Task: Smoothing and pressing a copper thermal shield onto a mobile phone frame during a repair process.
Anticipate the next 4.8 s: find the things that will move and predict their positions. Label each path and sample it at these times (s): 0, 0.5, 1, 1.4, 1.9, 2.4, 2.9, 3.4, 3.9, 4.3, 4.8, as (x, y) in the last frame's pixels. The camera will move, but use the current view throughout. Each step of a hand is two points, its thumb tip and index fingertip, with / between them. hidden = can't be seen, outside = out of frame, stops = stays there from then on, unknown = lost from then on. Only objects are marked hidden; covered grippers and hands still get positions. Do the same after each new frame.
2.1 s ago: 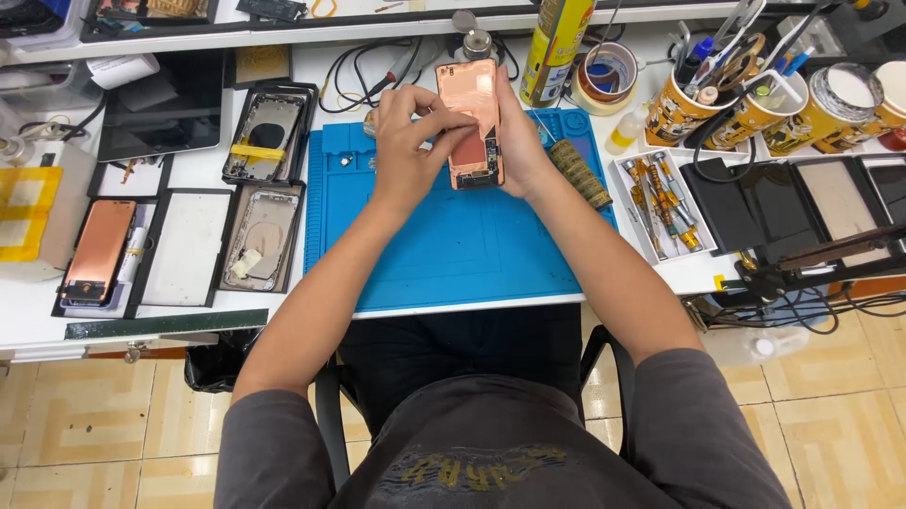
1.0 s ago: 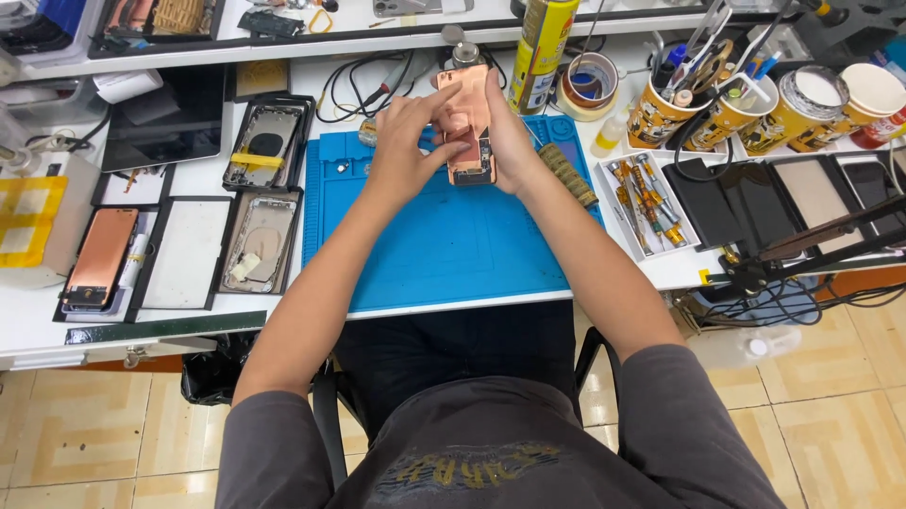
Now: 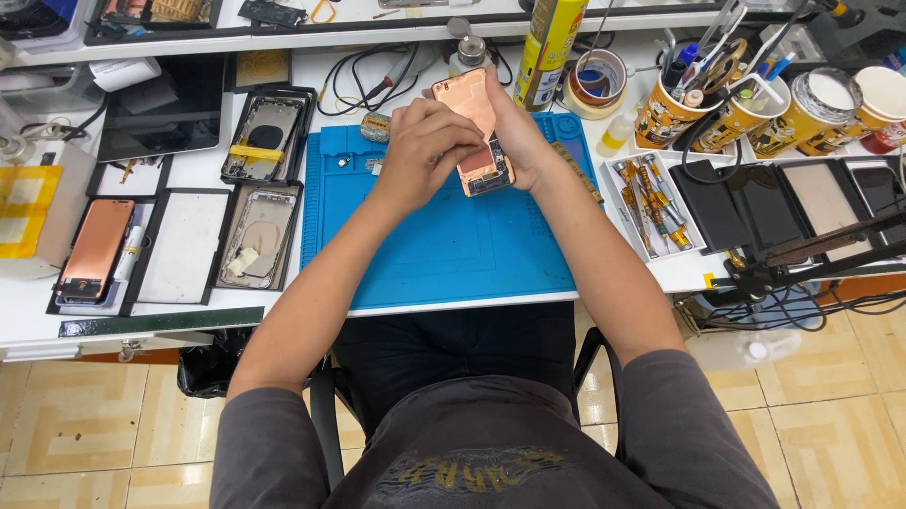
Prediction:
copper-backed phone screen panel: (474, 131) (481, 120) (469, 115) (478, 112) (483, 114) (484, 110) (472, 119) stops
left hand: (476, 144)/(481, 145) (474, 138)/(484, 121) (458, 118)/(464, 109) (456, 115)/(457, 105) (469, 124)/(468, 120) (466, 127)/(460, 112) (466, 122)/(463, 92) (470, 130)/(471, 118) (468, 132)/(467, 132) (473, 141)/(471, 136) (470, 138)/(475, 131)
right hand: (489, 65)/(444, 90) (506, 58)/(453, 76) (500, 69)/(452, 68) (517, 71)/(467, 67) (525, 72)/(475, 66) (523, 65)/(460, 69) (504, 67)/(454, 69) (500, 65)/(443, 84) (491, 50)/(444, 76) (499, 61)/(446, 72) (498, 63)/(443, 77)

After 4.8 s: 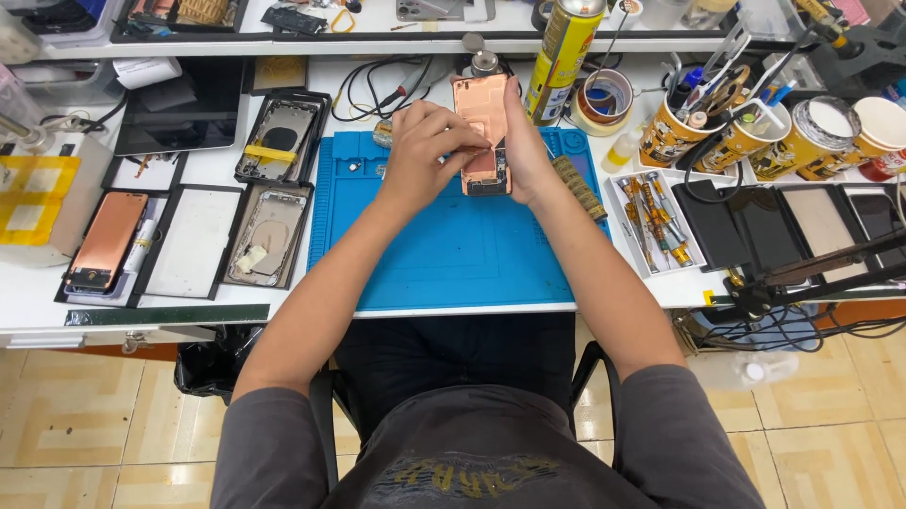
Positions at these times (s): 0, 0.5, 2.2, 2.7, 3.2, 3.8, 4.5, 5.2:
left hand: (480, 148)/(486, 143) (486, 150)/(486, 150) (634, 415)/(678, 369) unknown
right hand: (512, 79)/(457, 90) (510, 81)/(456, 94) (504, 96)/(438, 107) (499, 100)/(438, 121) (496, 107)/(454, 122) (499, 94)/(460, 101) (494, 96)/(453, 103) (504, 89)/(449, 89)

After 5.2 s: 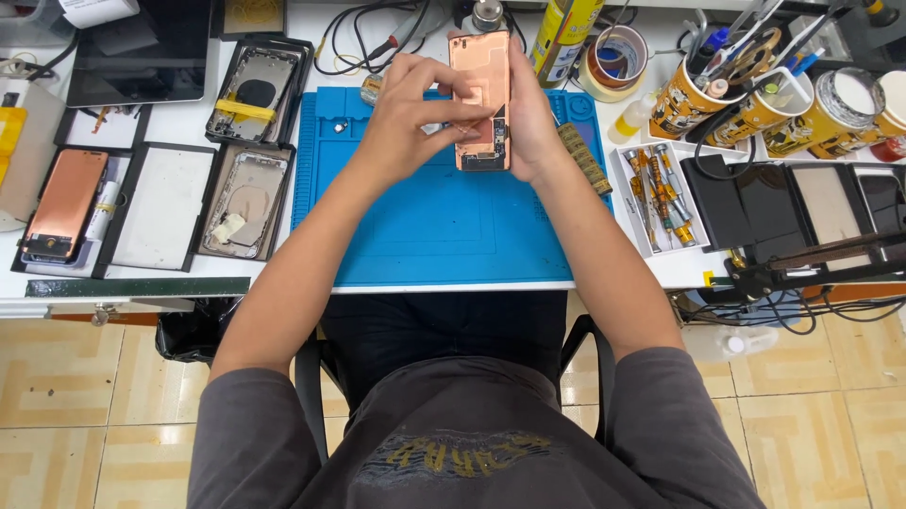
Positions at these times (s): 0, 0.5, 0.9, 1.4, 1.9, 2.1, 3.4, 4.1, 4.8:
left hand: (478, 124)/(489, 109) (478, 128)/(484, 126) (478, 123)/(482, 126) (482, 122)/(486, 81) (476, 112)/(478, 103) (474, 109)/(477, 104) (469, 107)/(471, 84) (464, 109)/(473, 98) (463, 104)/(468, 93)
right hand: (512, 40)/(447, 37) (503, 41)/(440, 52) (501, 40)/(437, 62) (517, 34)/(450, 41) (531, 33)/(461, 55) (529, 35)/(458, 48) (526, 42)/(462, 32) (530, 40)/(467, 37) (522, 46)/(466, 28)

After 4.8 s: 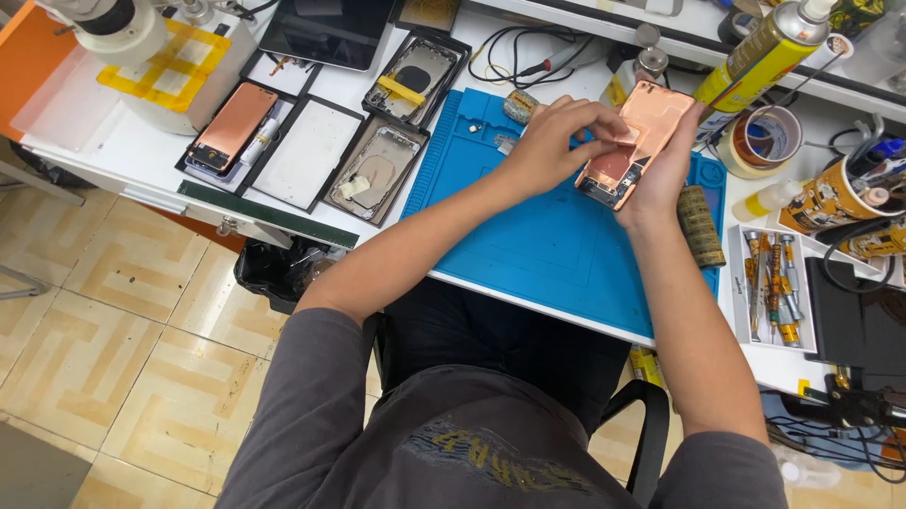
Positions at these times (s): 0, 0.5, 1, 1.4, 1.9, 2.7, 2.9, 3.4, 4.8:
copper-backed phone screen panel: (634, 144) (629, 145) (647, 145) (641, 148) (647, 149) (638, 156) (638, 161) (635, 164) (639, 151)
left hand: (617, 144)/(625, 136) (608, 150)/(616, 134) (628, 153)/(638, 147) (626, 159)/(637, 154) (635, 172)/(645, 157) (629, 169)/(624, 170) (631, 170)/(624, 171) (631, 187)/(631, 174) (628, 149)/(633, 139)
right hand: (699, 108)/(643, 77) (683, 107)/(633, 90) (717, 108)/(670, 92) (708, 96)/(635, 75) (710, 95)/(637, 79) (686, 99)/(609, 115) (676, 99)/(617, 141) (673, 98)/(617, 139) (702, 98)/(625, 97)

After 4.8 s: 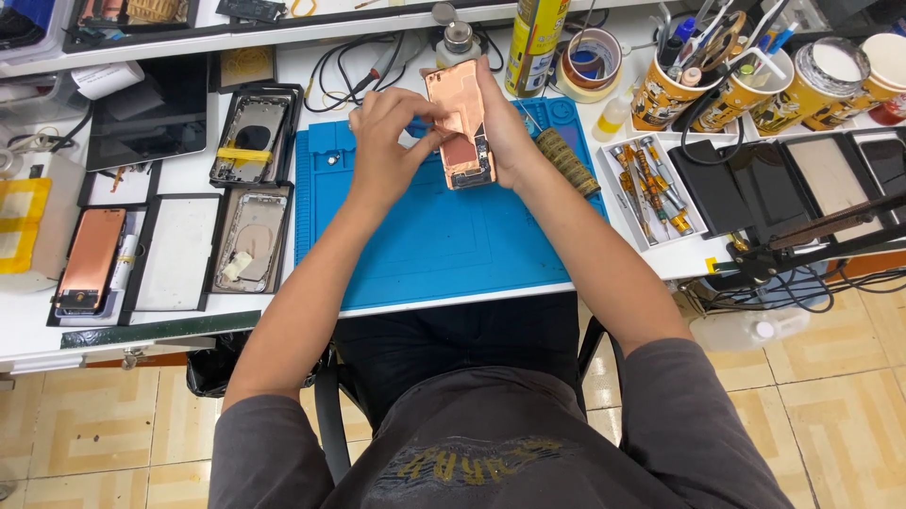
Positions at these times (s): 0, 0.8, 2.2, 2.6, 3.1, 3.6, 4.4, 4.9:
left hand: (449, 128)/(447, 118) (447, 135)/(444, 117) (450, 138)/(453, 126) (450, 135)/(452, 121) (447, 140)/(459, 117) (458, 139)/(465, 128) (461, 140)/(449, 134) (462, 145)/(447, 138)
right hand: (482, 58)/(429, 80) (505, 55)/(441, 64) (488, 56)/(425, 65) (488, 60)/(436, 79) (498, 69)/(442, 91) (501, 56)/(438, 69) (480, 59)/(416, 79) (478, 59)/(418, 82)

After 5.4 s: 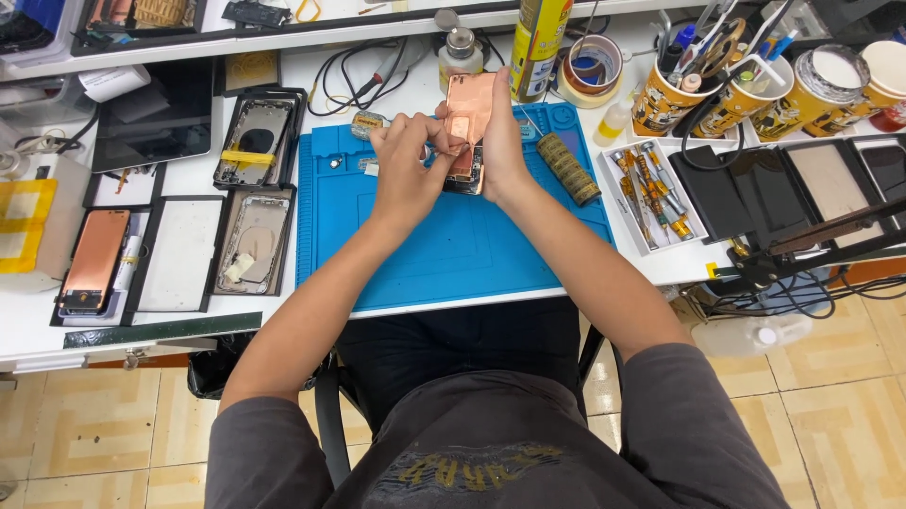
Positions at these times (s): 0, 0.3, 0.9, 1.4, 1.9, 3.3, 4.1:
left hand: (451, 145)/(446, 148) (465, 142)/(449, 105) (452, 140)/(454, 126) (451, 139)/(445, 117) (457, 137)/(461, 118) (450, 143)/(459, 129) (459, 138)/(467, 106)
right hand: (506, 68)/(446, 102) (510, 63)/(448, 76) (512, 62)/(447, 64) (511, 68)/(449, 61) (530, 65)/(461, 71) (525, 65)/(455, 59) (533, 67)/(468, 70)

